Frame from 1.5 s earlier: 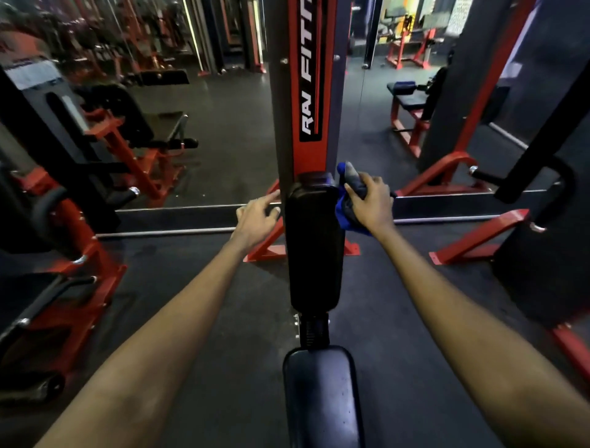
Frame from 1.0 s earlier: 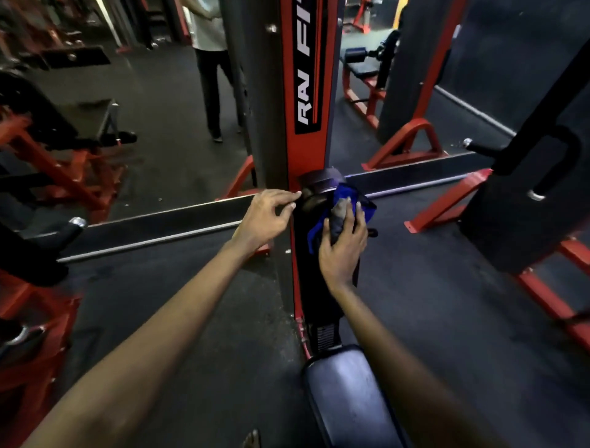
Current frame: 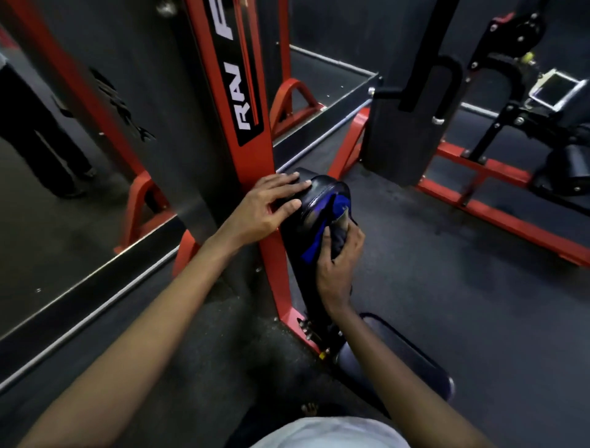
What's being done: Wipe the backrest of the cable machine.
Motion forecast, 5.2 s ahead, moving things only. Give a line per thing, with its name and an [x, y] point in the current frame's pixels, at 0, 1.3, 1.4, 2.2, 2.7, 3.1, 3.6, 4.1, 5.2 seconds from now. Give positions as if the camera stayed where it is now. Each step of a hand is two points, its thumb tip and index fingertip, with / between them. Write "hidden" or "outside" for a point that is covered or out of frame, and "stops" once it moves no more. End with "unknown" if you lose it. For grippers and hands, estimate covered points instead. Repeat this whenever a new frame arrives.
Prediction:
blue and grey cleaning cloth: [332, 226] [308, 210] [311, 205] [311, 271] [314, 292] [310, 309] [327, 323] [330, 258] [336, 222]
left hand: [297, 203]/[304, 182] [282, 190]/[299, 176] [282, 188]/[298, 174] [298, 222]/[312, 187] [303, 254]/[293, 198] [308, 248]/[290, 199] [313, 238]/[287, 200] [298, 226]/[296, 193] [295, 214]/[301, 191]
right hand: [328, 230]/[341, 216] [300, 191]/[322, 184] [300, 184]/[320, 179] [316, 266]/[320, 265] [321, 291]/[329, 289] [331, 302]/[332, 306] [341, 307]/[339, 313] [325, 247]/[343, 236] [339, 211]/[351, 201]

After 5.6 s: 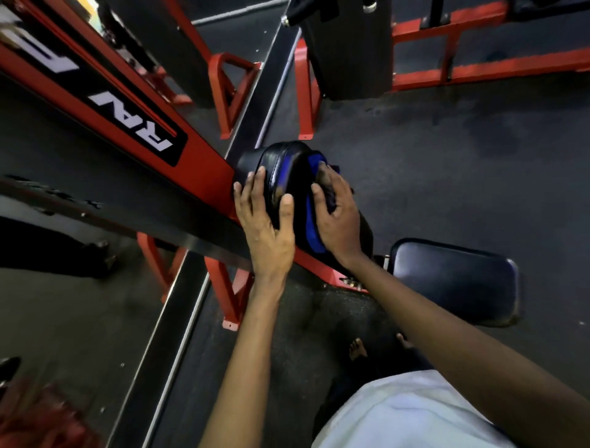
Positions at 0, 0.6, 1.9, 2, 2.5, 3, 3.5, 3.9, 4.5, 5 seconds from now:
blue and grey cleaning cloth: [320, 197] [351, 232] [323, 187] [332, 192] [324, 181] [326, 175] [325, 166] [326, 175] [359, 218] [359, 258]
left hand: [285, 195]/[258, 172] [304, 210]/[250, 195] [299, 191]/[263, 172] [297, 187]/[266, 168] [293, 187]/[264, 168] [296, 164]/[265, 156] [287, 172]/[264, 158] [288, 173]/[262, 158] [295, 188]/[247, 198] [315, 224]/[285, 233]
right hand: [316, 187]/[323, 168] [353, 217]/[355, 210] [321, 176]/[322, 164] [328, 178]/[328, 174] [322, 167]/[320, 161] [321, 165]/[314, 155] [311, 156]/[300, 138] [316, 174]/[309, 152] [355, 203]/[355, 208] [368, 225]/[365, 243]

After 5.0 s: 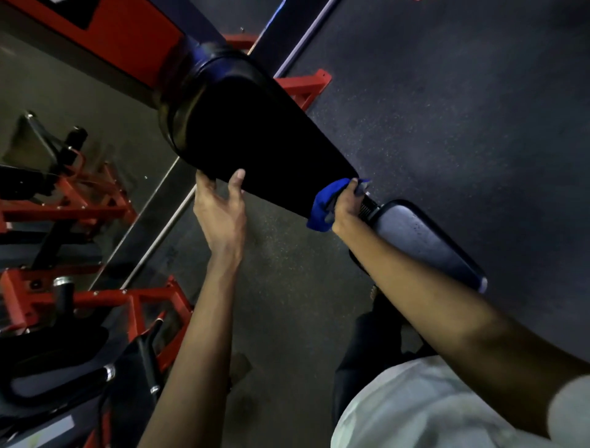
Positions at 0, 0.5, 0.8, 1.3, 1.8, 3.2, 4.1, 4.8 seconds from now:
blue and grey cleaning cloth: [331, 202] [317, 220] [374, 246] [428, 257] [420, 247] [404, 218] [381, 238] [395, 224]
left hand: [240, 168]/[214, 160] [234, 173]/[212, 160] [255, 197]/[243, 192] [352, 270]/[340, 262] [377, 264]/[358, 254] [371, 246]/[351, 246] [389, 280]/[381, 291] [389, 281]/[381, 291]
right hand: [356, 175]/[351, 190] [336, 205]/[328, 209] [384, 223]/[372, 236] [411, 252]/[423, 239] [413, 254]/[409, 229] [392, 223]/[397, 200] [371, 251]/[361, 235] [388, 233]/[382, 213]

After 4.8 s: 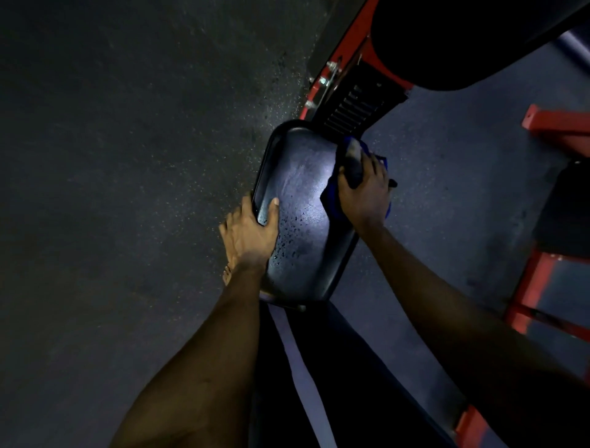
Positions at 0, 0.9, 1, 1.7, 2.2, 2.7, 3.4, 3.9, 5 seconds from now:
blue and grey cleaning cloth: [355, 178] [356, 193] [343, 193] [289, 168] [318, 182] [359, 192] [331, 230] [293, 218] [314, 230]
left hand: [274, 200]/[245, 194] [275, 201]/[245, 196] [274, 202]/[247, 198] [261, 249]/[238, 233] [260, 248]/[237, 231] [258, 247]/[236, 229] [256, 254]/[233, 237] [258, 274]/[229, 251] [244, 279]/[233, 261]
right hand: [341, 173]/[362, 156] [333, 190]/[349, 171] [319, 194]/[331, 168] [257, 178]/[264, 156] [291, 183]/[306, 157] [343, 189]/[363, 172] [307, 234]/[316, 203] [270, 231]/[264, 201] [292, 237]/[292, 206]

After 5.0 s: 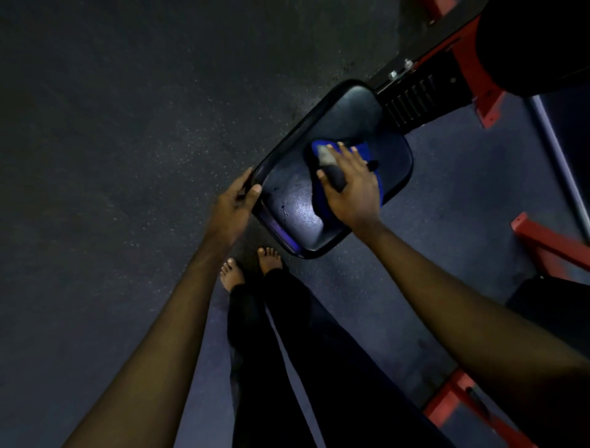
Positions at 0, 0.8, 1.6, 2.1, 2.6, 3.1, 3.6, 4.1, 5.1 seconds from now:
blue and grey cleaning cloth: [343, 176] [350, 207] [298, 167] [291, 186] [324, 216] [327, 225] [340, 205] [301, 210] [292, 197]
left hand: [257, 190]/[252, 173] [257, 185]/[248, 167] [275, 225]/[249, 214] [294, 253]/[273, 241] [285, 274]/[274, 259] [282, 251]/[273, 238] [304, 256]/[282, 249] [308, 264]/[292, 257] [290, 244]/[266, 236]
right hand: [322, 172]/[332, 147] [331, 205]/[342, 181] [281, 187]/[263, 163] [271, 211]/[253, 191] [320, 238]/[295, 229] [347, 240]/[318, 257] [321, 224]/[304, 208] [288, 241]/[268, 223] [265, 217]/[252, 190]

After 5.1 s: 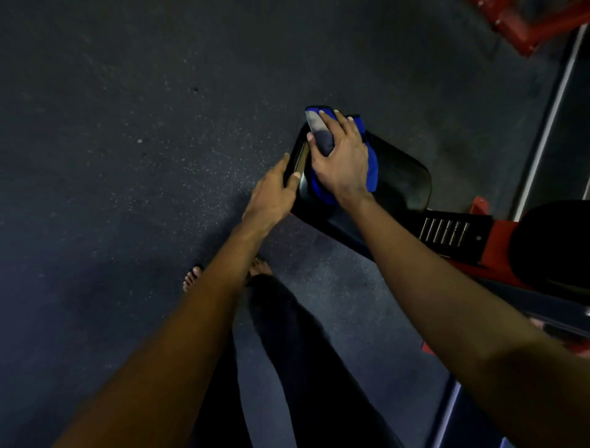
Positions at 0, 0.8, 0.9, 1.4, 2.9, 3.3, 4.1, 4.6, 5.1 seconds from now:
blue and grey cleaning cloth: [338, 152] [369, 141] [377, 145] [407, 165] [366, 238] [366, 244] [308, 209] [284, 191] [298, 172]
left hand: [297, 172]/[285, 154] [325, 134]/[312, 115] [325, 134]/[313, 115] [343, 132]/[332, 116] [350, 133]/[334, 114] [349, 134]/[337, 116] [354, 133]/[349, 118] [330, 120]/[343, 114] [328, 120]/[340, 117]
right hand: [312, 134]/[325, 116] [351, 122]/[348, 120] [356, 129]/[353, 124] [395, 141]/[393, 141] [373, 228]/[387, 245] [395, 243]/[390, 257] [325, 201]/[336, 218] [256, 188]/[292, 169] [271, 171]/[300, 144]

